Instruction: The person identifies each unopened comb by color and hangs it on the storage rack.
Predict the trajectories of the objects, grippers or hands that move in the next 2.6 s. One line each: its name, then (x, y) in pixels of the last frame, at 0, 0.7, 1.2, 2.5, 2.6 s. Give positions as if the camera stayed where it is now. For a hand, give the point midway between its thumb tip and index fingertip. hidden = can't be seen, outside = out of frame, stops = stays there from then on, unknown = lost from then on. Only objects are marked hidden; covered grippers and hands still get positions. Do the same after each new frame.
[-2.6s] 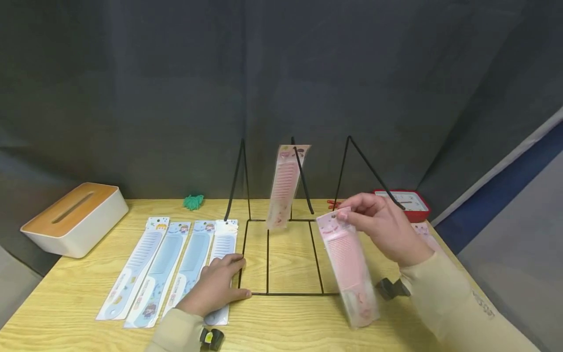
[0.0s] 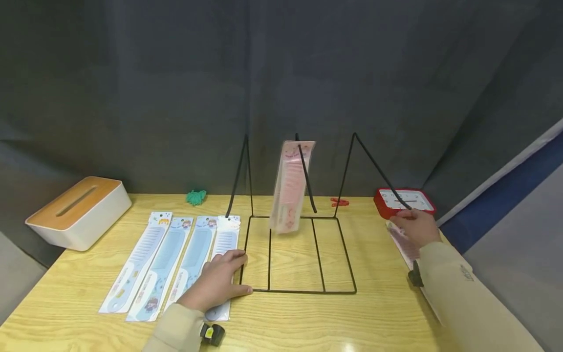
pink wide-tooth packaged comb: (412, 260) (411, 262) (378, 258) (305, 214) (302, 208)
right hand: (397, 216) (405, 231) (365, 205) (315, 170) (314, 166)

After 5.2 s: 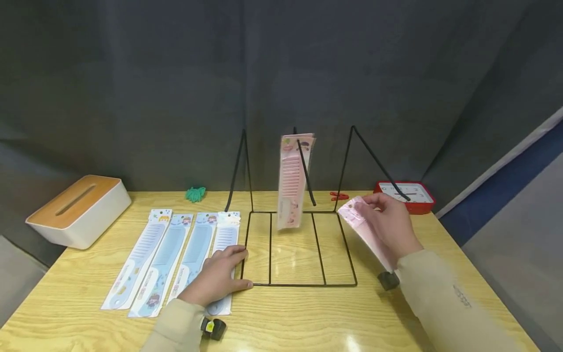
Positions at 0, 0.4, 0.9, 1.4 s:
pink fine-tooth packaged comb: (373, 238) (333, 254) (328, 234) (279, 199)
right hand: (365, 202) (333, 215) (328, 190) (315, 158)

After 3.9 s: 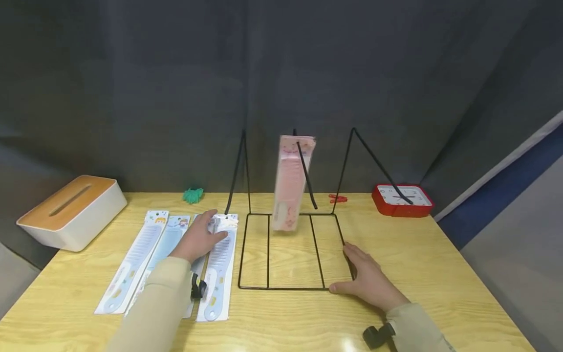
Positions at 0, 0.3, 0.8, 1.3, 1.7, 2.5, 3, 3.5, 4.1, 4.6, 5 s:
blue wide-tooth packaged comb: (220, 264) (220, 264) (225, 277) (245, 308) hidden hidden (254, 297) (246, 295) (238, 288) (235, 281) (231, 278)
left hand: (231, 220) (231, 218) (231, 221) (230, 227) (238, 235) (233, 214) stops

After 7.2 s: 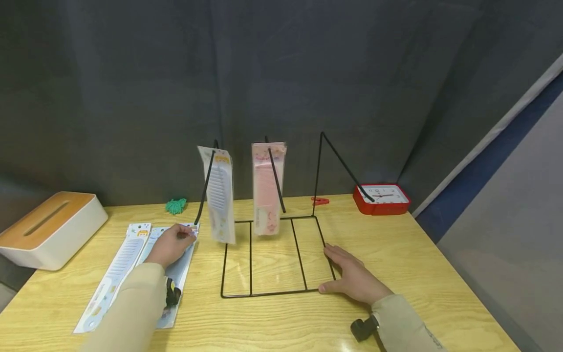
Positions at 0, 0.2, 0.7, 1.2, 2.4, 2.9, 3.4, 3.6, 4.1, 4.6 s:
blue fine-tooth packaged comb: (177, 272) (178, 272) (180, 276) (166, 277) (202, 279) (202, 270) (214, 253) (219, 234) (217, 198) (223, 192)
left hand: (204, 232) (205, 235) (201, 232) (187, 221) (202, 222) (206, 219) (214, 201) (217, 185) (221, 155) (216, 158)

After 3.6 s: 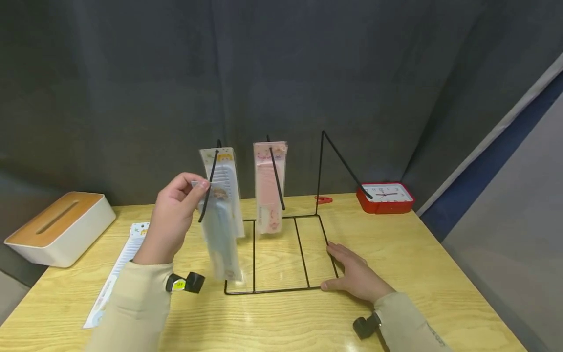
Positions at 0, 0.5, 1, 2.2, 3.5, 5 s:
blue fine-tooth packaged comb: (221, 232) (220, 197) stops
blue fine-tooth packaged comb: hidden hidden hidden hidden (147, 261) (183, 295)
left hand: (219, 184) (224, 154) (218, 157) (207, 208) (191, 229) (210, 241)

